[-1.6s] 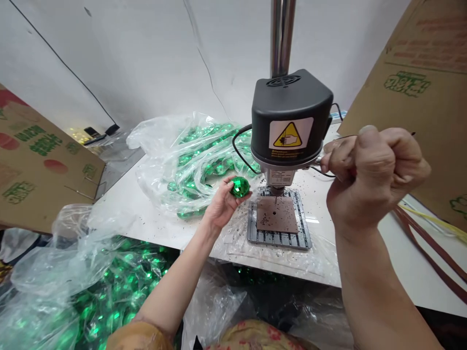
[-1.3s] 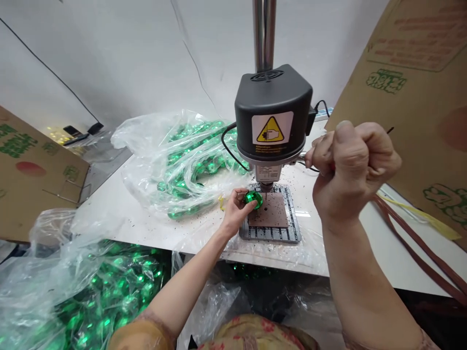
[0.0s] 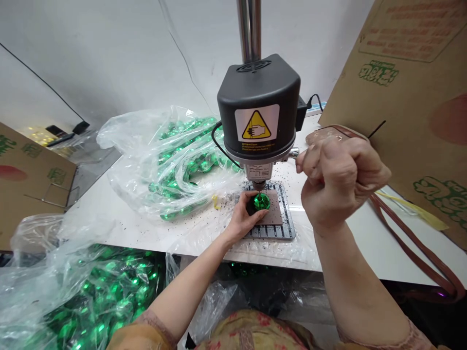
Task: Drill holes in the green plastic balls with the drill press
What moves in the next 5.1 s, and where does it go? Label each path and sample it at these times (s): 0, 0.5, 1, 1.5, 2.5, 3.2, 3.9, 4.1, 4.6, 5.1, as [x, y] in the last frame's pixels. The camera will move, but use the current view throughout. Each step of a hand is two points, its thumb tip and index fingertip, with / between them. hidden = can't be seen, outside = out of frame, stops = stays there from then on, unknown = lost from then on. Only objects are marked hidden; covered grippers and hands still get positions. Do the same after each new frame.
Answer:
shiny green plastic ball: [261, 202] [261, 202] [261, 202] [262, 202] [244, 232] hidden hidden hidden hidden hidden
shiny green plastic ball: hidden hidden hidden hidden hidden hidden [209, 161] [224, 187] [250, 197] [259, 199]
drill press feed lever: [309, 161] [307, 166] [306, 169] [309, 163] [308, 149] [304, 146] [304, 143] [307, 145] [310, 149] [313, 147]
left hand: [268, 210]/[257, 194] [267, 209]/[258, 195] [268, 209]/[257, 195] [267, 210]/[258, 195] [256, 244]/[252, 234] [219, 202]/[228, 203] [212, 163]/[211, 158] [220, 180]/[221, 175] [252, 197]/[245, 190] [264, 208]/[256, 192]
right hand: [329, 139]/[328, 181] [317, 158]/[328, 191] [310, 178]/[321, 202] [320, 144]/[327, 185] [327, 98]/[334, 143] [329, 99]/[326, 143] [327, 101]/[324, 145] [326, 100]/[325, 144] [327, 97]/[330, 146] [326, 96]/[330, 147]

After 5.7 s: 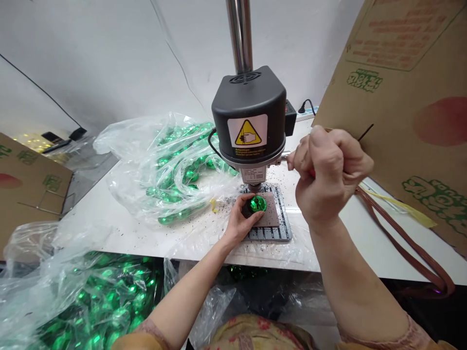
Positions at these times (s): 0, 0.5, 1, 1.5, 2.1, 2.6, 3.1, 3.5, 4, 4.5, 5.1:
shiny green plastic ball: [258, 204] [258, 205] [259, 204] [257, 206] [243, 271] hidden hidden hidden hidden hidden hidden
shiny green plastic ball: hidden hidden hidden hidden hidden hidden [209, 166] [220, 197] [247, 199] [255, 204] [258, 205]
drill press feed lever: [300, 160] [299, 168] [297, 173] [297, 159] [295, 157] [294, 155] [293, 153] [296, 156] [299, 156] [300, 157] [298, 165]
left hand: [264, 211]/[254, 196] [264, 211]/[255, 197] [264, 212]/[255, 197] [264, 210]/[253, 196] [257, 300]/[264, 301] [211, 176]/[216, 171] [218, 163]/[213, 159] [212, 188]/[219, 185] [251, 202]/[246, 190] [260, 211]/[253, 195] [264, 213]/[255, 197]
right hand: [314, 130]/[315, 172] [304, 168]/[315, 196] [301, 181]/[315, 204] [308, 128]/[315, 171] [313, 123]/[312, 162] [314, 126]/[311, 163] [308, 131]/[308, 166] [314, 128]/[311, 165] [312, 127]/[313, 165] [313, 129]/[317, 165] [308, 155]/[315, 189]

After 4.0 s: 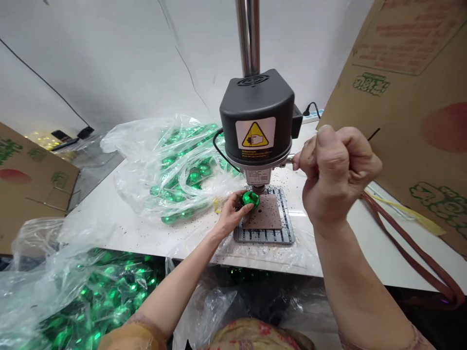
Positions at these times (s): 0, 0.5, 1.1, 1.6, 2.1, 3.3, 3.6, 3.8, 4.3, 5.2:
shiny green plastic ball: [250, 200] [258, 206] [261, 207] [262, 207] [262, 206] hidden hidden hidden hidden hidden
shiny green plastic ball: hidden hidden hidden hidden hidden hidden hidden hidden [210, 165] [253, 202]
drill press feed lever: [306, 159] [308, 161] [305, 168] [302, 173] [302, 175] [301, 157] [301, 155] [301, 155] [302, 157] [308, 159]
left hand: [254, 204]/[249, 192] [263, 213]/[256, 197] [267, 215]/[258, 199] [267, 216]/[258, 199] [267, 216]/[259, 199] [236, 232]/[242, 226] unknown
right hand: [321, 131]/[320, 169] [322, 132]/[324, 169] [316, 159]/[321, 193] [306, 174]/[321, 201] [305, 187]/[318, 210] [321, 122]/[319, 161] [319, 123]/[315, 161] [319, 123]/[315, 161] [320, 129]/[314, 165] [322, 127]/[324, 165]

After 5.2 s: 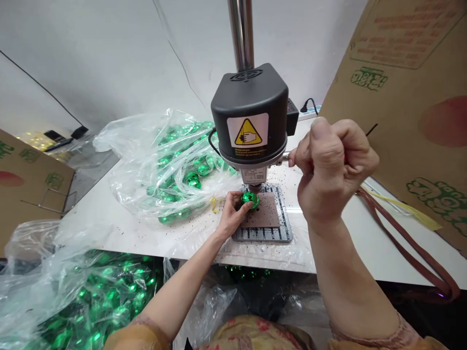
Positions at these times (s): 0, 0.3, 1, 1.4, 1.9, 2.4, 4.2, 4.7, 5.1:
shiny green plastic ball: [250, 200] [253, 202] [258, 205] [258, 205] [258, 205] [258, 205] [260, 286] hidden hidden
drill press feed lever: [302, 157] [302, 156] [301, 165] [298, 170] [296, 172] [301, 154] stops
left hand: [252, 200]/[243, 195] [256, 203]/[248, 195] [263, 213]/[255, 197] [263, 212]/[255, 197] [263, 211]/[255, 197] [263, 212]/[254, 198] [267, 313]/[275, 295] [206, 189]/[212, 185] [205, 179]/[204, 169]
right hand: [316, 124]/[319, 163] [316, 124]/[316, 163] [311, 150]/[317, 185] [306, 167]/[316, 197] [302, 180]/[315, 205] [303, 116]/[317, 164] [316, 103]/[319, 147] [319, 106]/[317, 148] [318, 106]/[315, 150]

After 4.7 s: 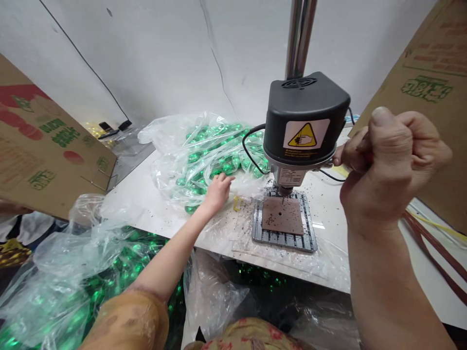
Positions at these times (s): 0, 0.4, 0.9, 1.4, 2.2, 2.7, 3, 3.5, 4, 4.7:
shiny green plastic ball: hidden [225, 170] [267, 208] [275, 206] [281, 208] [282, 207] [282, 207] [282, 207] [281, 208] hidden
drill press feed lever: [348, 156] [350, 155] [352, 157] [356, 156] [354, 164] [347, 170] [345, 173] [341, 176] [346, 175] [349, 158]
left hand: [230, 186]/[236, 182] [230, 176]/[229, 167] [268, 209]/[266, 197] [278, 209]/[275, 196] [286, 213]/[280, 199] [287, 213]/[280, 200] [288, 213]/[280, 200] [287, 213]/[281, 200] [287, 213]/[280, 199] [268, 300]/[278, 286]
right hand: [382, 112]/[372, 153] [381, 112]/[370, 155] [380, 112]/[375, 155] [381, 108]/[375, 156] [376, 131]/[371, 172] [365, 162]/[363, 197] [364, 169]/[364, 202] [348, 183]/[356, 210] [358, 172]/[365, 205] [372, 117]/[375, 158]

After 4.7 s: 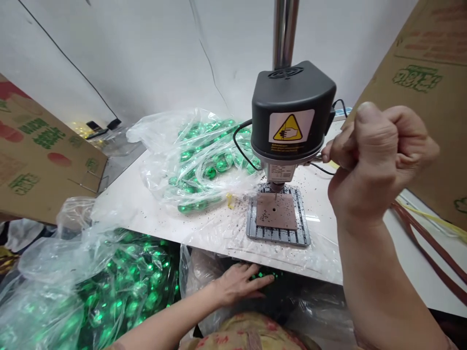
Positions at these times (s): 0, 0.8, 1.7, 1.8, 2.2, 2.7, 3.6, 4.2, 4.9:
shiny green plastic ball: hidden hidden [263, 200] [264, 198] [270, 200] [276, 204] [276, 205] [276, 205] hidden
drill press feed lever: [336, 153] [337, 149] [342, 154] [343, 154] [346, 153] [345, 158] [331, 172] [329, 175] [336, 156]
left hand: [263, 295]/[274, 282] [226, 171]/[228, 161] [265, 199]/[256, 191] [266, 197]/[256, 192] [272, 202]/[262, 195] [281, 212]/[274, 196] stops
right hand: [359, 108]/[363, 152] [363, 113]/[355, 154] [364, 112]/[360, 155] [362, 112]/[359, 158] [365, 114]/[360, 158] [356, 127]/[356, 167] [346, 171]/[350, 202] [335, 186]/[342, 210] [362, 116]/[360, 157]

